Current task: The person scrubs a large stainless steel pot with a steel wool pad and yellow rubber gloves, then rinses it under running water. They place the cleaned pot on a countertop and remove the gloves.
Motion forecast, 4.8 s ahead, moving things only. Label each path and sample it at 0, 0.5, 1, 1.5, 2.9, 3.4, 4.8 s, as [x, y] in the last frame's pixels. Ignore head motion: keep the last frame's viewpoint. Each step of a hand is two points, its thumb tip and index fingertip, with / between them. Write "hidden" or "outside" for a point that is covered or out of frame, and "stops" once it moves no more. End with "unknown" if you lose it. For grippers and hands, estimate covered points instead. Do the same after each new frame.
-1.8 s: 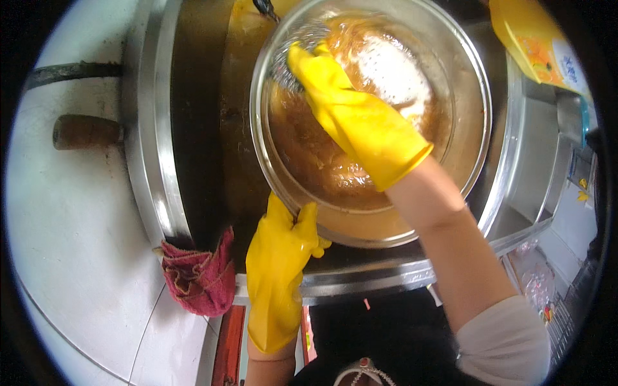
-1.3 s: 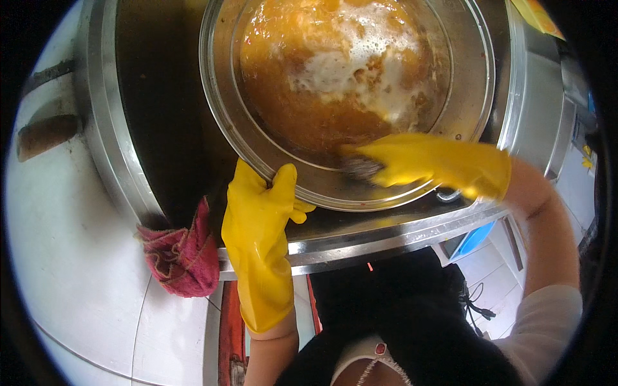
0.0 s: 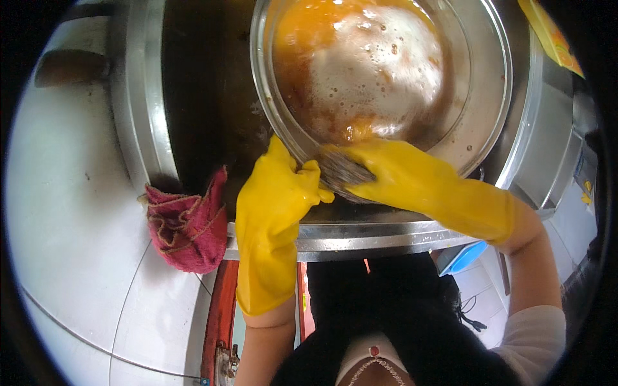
large stainless steel pot: [380, 72] [382, 73] [375, 63] [377, 67] [375, 64] [384, 75] [381, 85]
steel wool pad: [343, 172] [284, 65] [370, 142] [298, 85] [342, 24] [375, 140] [419, 195]
left hand: [312, 159]/[309, 138] [322, 165]/[304, 137] [315, 151]/[306, 137] [321, 143]/[307, 140] stops
right hand: [351, 185]/[339, 152] [284, 92]/[301, 67] [377, 152]/[375, 134] [298, 79]/[296, 73] [359, 13]/[343, 3] [384, 149]/[372, 132] [417, 206]/[390, 169]

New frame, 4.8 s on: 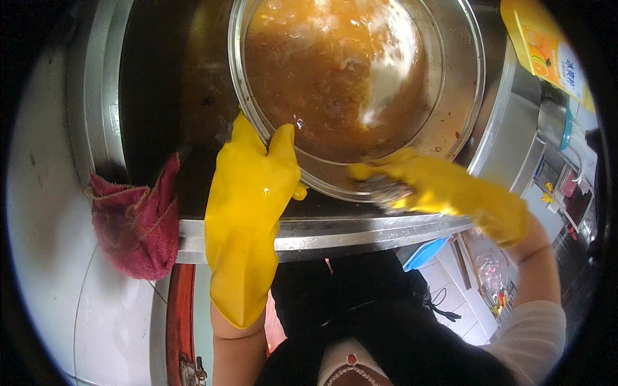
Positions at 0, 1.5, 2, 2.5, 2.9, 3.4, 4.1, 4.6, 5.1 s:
large stainless steel pot: [356, 75] [350, 57] [345, 59] [349, 60] [348, 58] [349, 60] [352, 46] [368, 55] [365, 52]
steel wool pad: [386, 190] [404, 80] [417, 179] [408, 196] [410, 198] [448, 101] hidden hidden [250, 5]
left hand: [289, 130]/[275, 123] [235, 100]/[209, 85] [247, 103]/[219, 76] [258, 102]/[239, 84] [256, 103]/[241, 90] [260, 114]/[245, 92] [270, 126]/[247, 116] [289, 133]/[262, 116] [287, 132]/[261, 117]
right hand: [384, 201]/[356, 164] [419, 90]/[403, 52] [418, 191]/[398, 155] [416, 199]/[414, 176] [419, 196]/[411, 178] [452, 104]/[426, 72] [275, 7]/[277, 9] [366, 128]/[366, 99] [249, 14]/outside

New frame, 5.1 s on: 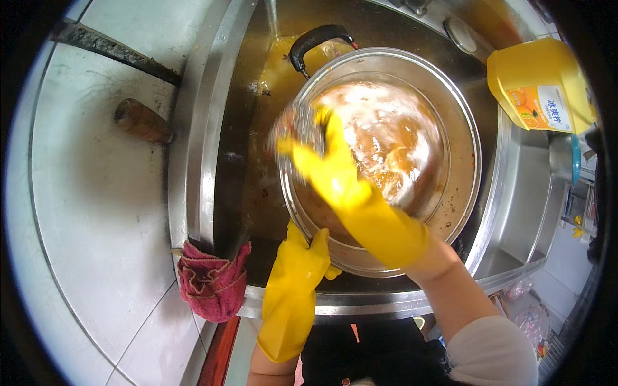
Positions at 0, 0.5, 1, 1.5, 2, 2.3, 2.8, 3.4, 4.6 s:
large stainless steel pot: [380, 162] [377, 159] [378, 154] [375, 159] [377, 155] [373, 159] [382, 167] [379, 171] [368, 178]
steel wool pad: [295, 133] [308, 135] [396, 61] [361, 180] [316, 109] [369, 229] [418, 213] [363, 251] [340, 253]
right hand: [295, 143]/[322, 107] [307, 136]/[321, 120] [362, 70]/[373, 61] [349, 173]/[359, 153] [314, 109]/[318, 105] [387, 234]/[368, 218] [431, 211]/[423, 201] [383, 261]/[374, 237] [352, 272]/[337, 236]

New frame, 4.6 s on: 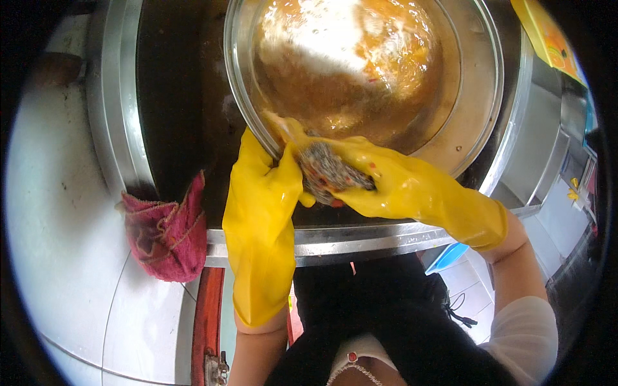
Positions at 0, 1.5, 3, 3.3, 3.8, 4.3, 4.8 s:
large stainless steel pot: [363, 69] [400, 58] [382, 62] [382, 62] [382, 62] [382, 62] [338, 58]
steel wool pad: [328, 172] [313, 88] [323, 122] [286, 157] hidden hidden hidden
left hand: [301, 142]/[291, 121] [317, 90]/[283, 45] [284, 126]/[307, 79] [284, 133]/[294, 102] unknown
right hand: [346, 197]/[323, 149] [450, 129]/[475, 96] [466, 141]/[502, 130] [466, 144]/[503, 133] [470, 147]/[503, 135] [473, 132]/[504, 121] [425, 137]/[468, 116]

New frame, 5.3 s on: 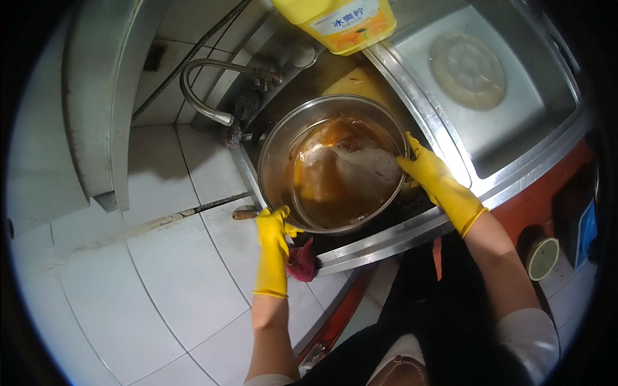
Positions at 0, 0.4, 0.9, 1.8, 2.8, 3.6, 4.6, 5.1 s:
large stainless steel pot: [334, 166] [325, 168] [325, 170] [326, 170] [304, 229] [341, 225] [342, 227] [337, 237]
left hand: [287, 206]/[285, 207] [263, 181]/[263, 184] [284, 201]/[279, 169] [299, 194]/[302, 192] [326, 241]/[341, 228] [326, 301]/[333, 296] [354, 265]/[357, 253] [353, 270]/[353, 264]
right hand: [400, 159]/[406, 132] [396, 187]/[404, 176] [364, 178]/[361, 187] [376, 203]/[400, 191] [360, 258]/[358, 263] [421, 183]/[431, 132] unknown

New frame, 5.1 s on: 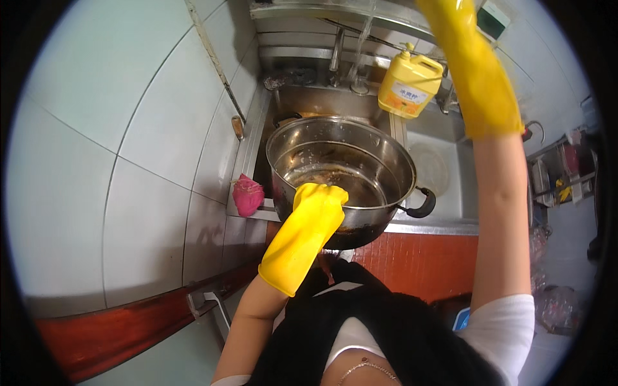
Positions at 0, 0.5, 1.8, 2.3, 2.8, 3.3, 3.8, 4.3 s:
large stainless steel pot: [340, 176] [340, 178] [348, 186] [351, 187] [352, 187] [354, 183] [356, 183] [353, 177]
left hand: [338, 204]/[341, 199] [317, 210]/[323, 206] [353, 233]/[352, 222] [353, 237]/[357, 222] [346, 239]/[348, 229] [330, 223]/[332, 214] [348, 226]/[352, 213] [327, 210]/[329, 202]
right hand: outside [407, 209]/[404, 196] [384, 220]/[384, 214] [376, 230]/[383, 220] [370, 234]/[380, 223] [377, 225]/[385, 216] [377, 220]/[385, 212] [377, 217]/[388, 213]

